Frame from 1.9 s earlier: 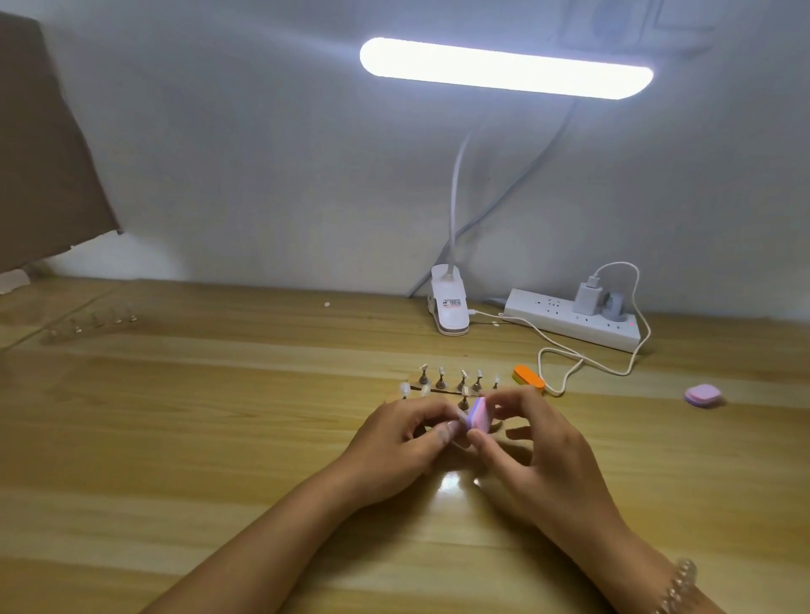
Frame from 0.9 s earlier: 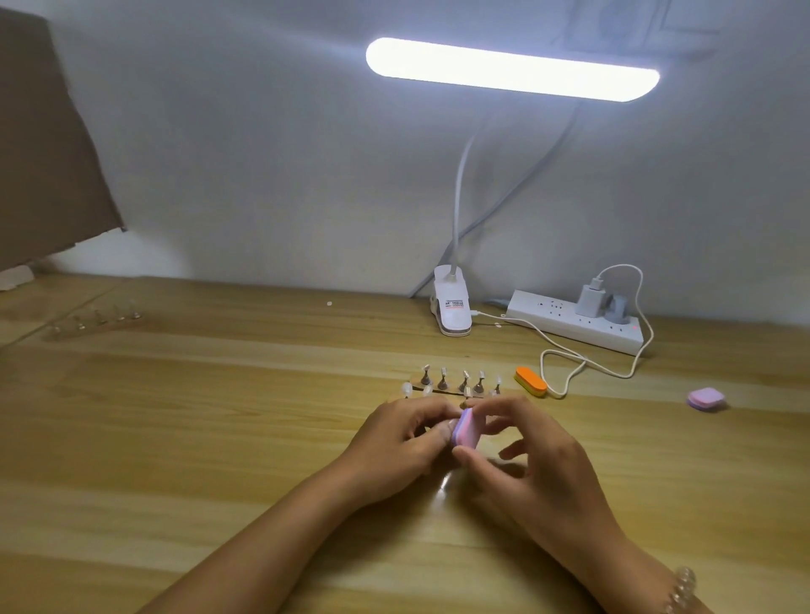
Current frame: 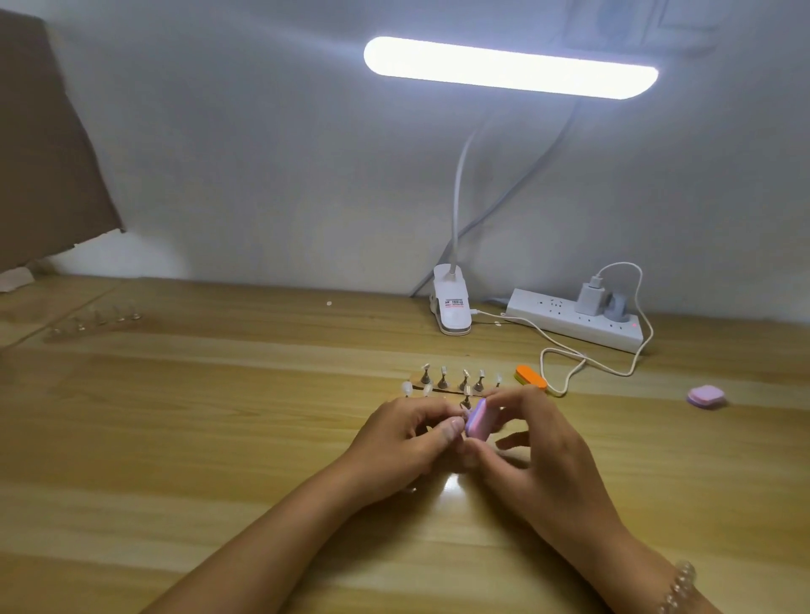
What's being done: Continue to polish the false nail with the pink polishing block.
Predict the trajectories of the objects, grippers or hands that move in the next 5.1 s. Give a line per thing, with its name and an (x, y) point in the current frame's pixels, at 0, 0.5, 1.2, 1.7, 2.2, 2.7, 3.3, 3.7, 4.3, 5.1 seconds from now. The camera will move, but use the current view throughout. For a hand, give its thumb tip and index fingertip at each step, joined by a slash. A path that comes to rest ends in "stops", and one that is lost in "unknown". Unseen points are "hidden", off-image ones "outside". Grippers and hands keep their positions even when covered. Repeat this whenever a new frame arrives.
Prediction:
pink polishing block: (478, 419) (466, 436) (482, 419) (489, 412) (469, 426) (476, 415) (482, 414) (475, 421) (489, 413) (488, 414)
right hand: (466, 446)/(489, 419) (459, 460)/(475, 433) (466, 445)/(485, 410) (474, 435)/(496, 409) (462, 456)/(477, 425) (471, 440)/(483, 421) (472, 440)/(488, 423) (467, 444)/(487, 427) (474, 433)/(499, 418) (475, 433)/(498, 419)

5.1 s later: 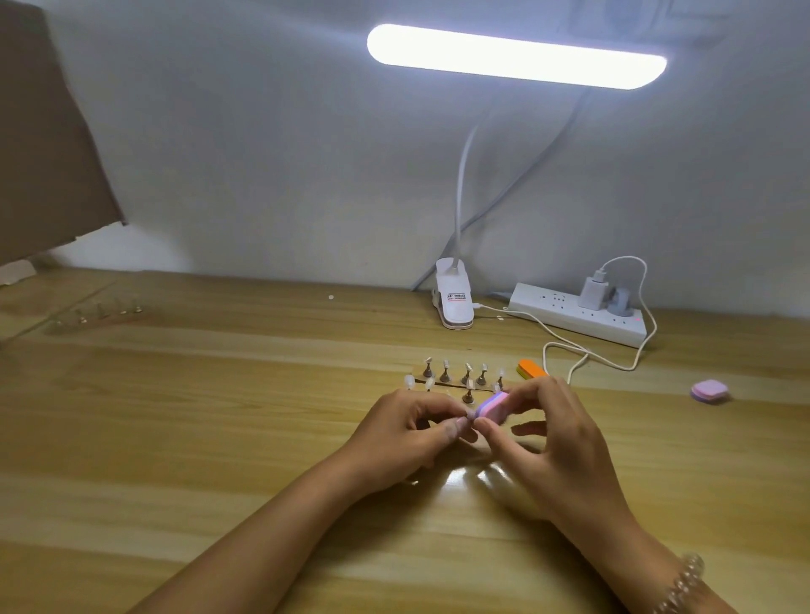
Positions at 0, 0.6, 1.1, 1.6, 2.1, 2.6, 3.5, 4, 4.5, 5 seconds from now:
pink polishing block: (491, 408) (489, 410) (482, 412) (472, 421) (470, 427) (476, 425) (468, 426) (476, 417) (484, 412) (471, 417)
right hand: (478, 426)/(502, 412) (474, 429)/(499, 413) (476, 424)/(494, 412) (467, 434)/(478, 421) (460, 443)/(474, 427) (465, 440)/(479, 423) (462, 450)/(478, 431) (466, 439)/(484, 421) (477, 425)/(491, 410) (467, 441)/(479, 424)

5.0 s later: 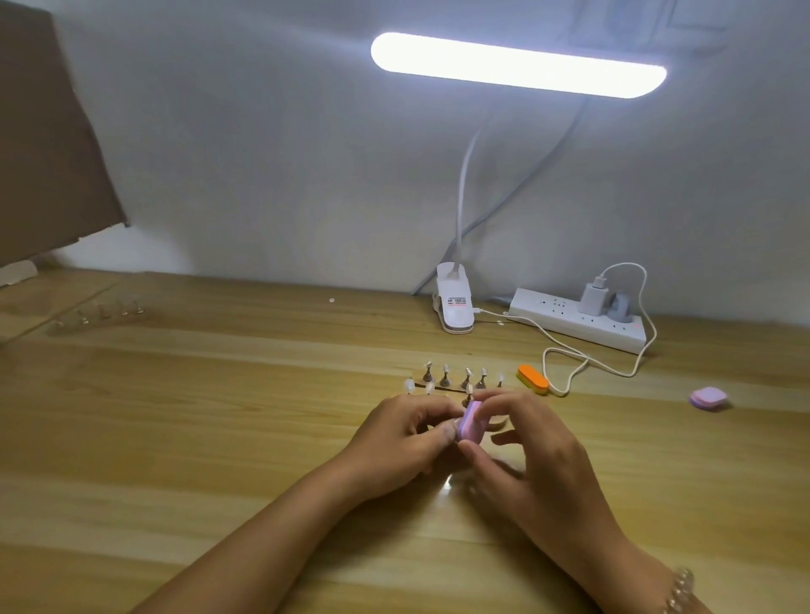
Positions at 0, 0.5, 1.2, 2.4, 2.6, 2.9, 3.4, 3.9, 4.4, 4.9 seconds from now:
right hand: (466, 446)/(479, 429) (469, 445)/(485, 430) (474, 435)/(493, 417) (473, 432)/(488, 420) (461, 443)/(469, 431) (463, 442)/(472, 428) (474, 431)/(483, 418) (478, 436)/(493, 419) (469, 438)/(485, 423) (463, 446)/(472, 432)

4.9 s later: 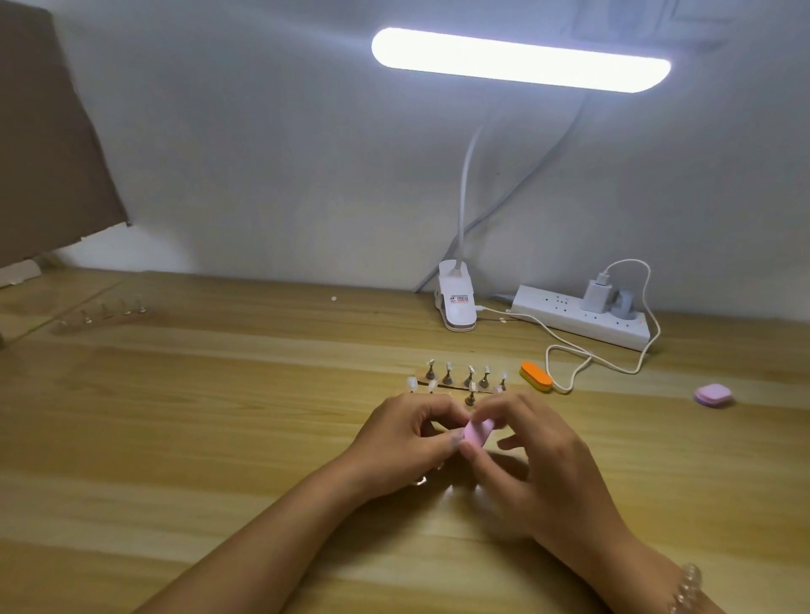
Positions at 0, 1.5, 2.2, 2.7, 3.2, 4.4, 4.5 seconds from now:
pink polishing block: (477, 432) (478, 419) (491, 418) (476, 420) (473, 430) (480, 416) (490, 410)
left hand: (464, 433)/(481, 434) (461, 416)/(479, 428) (471, 433)/(483, 431) (458, 414)/(476, 429) (467, 426)/(476, 432) (463, 414)/(475, 430) (466, 414)/(478, 427)
right hand: (466, 444)/(475, 430) (472, 435)/(487, 418) (478, 427)/(489, 417) (470, 436)/(485, 420) (463, 441)/(473, 426) (474, 439)/(484, 405) (484, 427)/(497, 401)

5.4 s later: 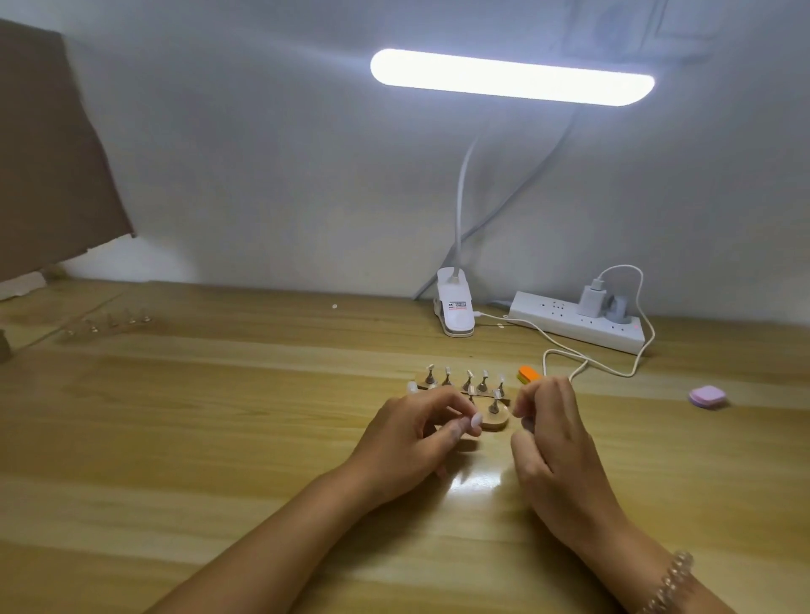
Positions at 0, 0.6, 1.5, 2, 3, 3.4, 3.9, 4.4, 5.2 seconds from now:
pink polishing block: (528, 425) hidden hidden hidden (531, 439) (519, 431) (497, 438) (487, 436) (516, 411)
translucent false nail: (476, 420) (484, 416) (482, 421) (481, 422) hidden hidden (451, 395) stops
translucent false nail: (472, 391) (472, 391) (490, 405) (499, 413) (480, 417) (472, 418) (469, 421) (472, 420) (479, 427)
wooden false nail stand: (452, 414) (452, 414) (468, 431) (469, 431) (449, 417) stops
left hand: (469, 417)/(476, 425) (472, 417)/(458, 400) (460, 444)/(446, 405) (460, 444)/(447, 405) (496, 451)/(494, 424) (471, 431)/(480, 434) (462, 433)/(480, 437) (466, 428)/(480, 441) (468, 427)/(482, 437)
right hand: (522, 441)/(518, 416) (478, 432)/(487, 420) (479, 438)/(482, 417) (483, 443)/(486, 400) (482, 426)/(500, 429) (506, 463)/(505, 427) (491, 459)/(479, 417) (480, 470)/(500, 431) (501, 432)/(522, 411)

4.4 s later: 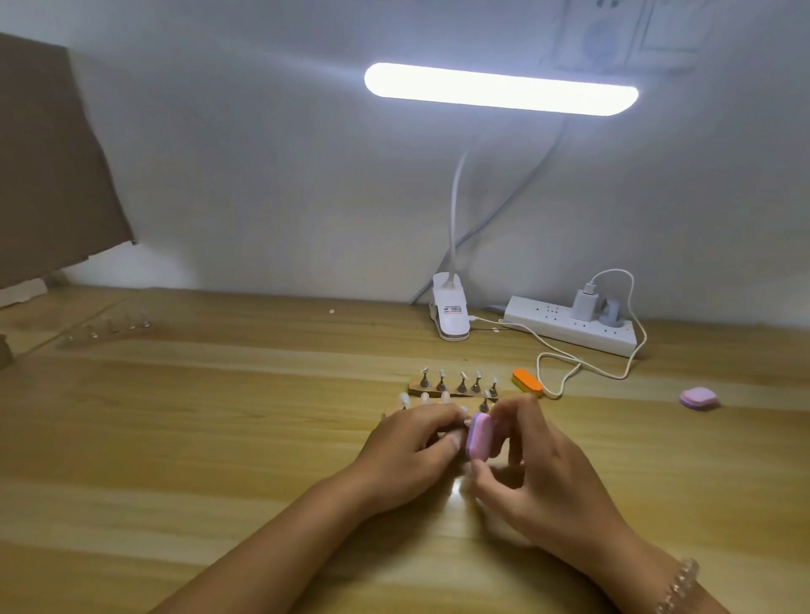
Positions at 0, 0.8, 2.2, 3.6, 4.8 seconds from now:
pink polishing block: (480, 437) (508, 412) (479, 430) (472, 434) (473, 432)
right hand: (473, 470)/(492, 431) (493, 432)/(513, 412) (471, 449)/(487, 433) (463, 456)/(480, 430) (462, 455)/(482, 426)

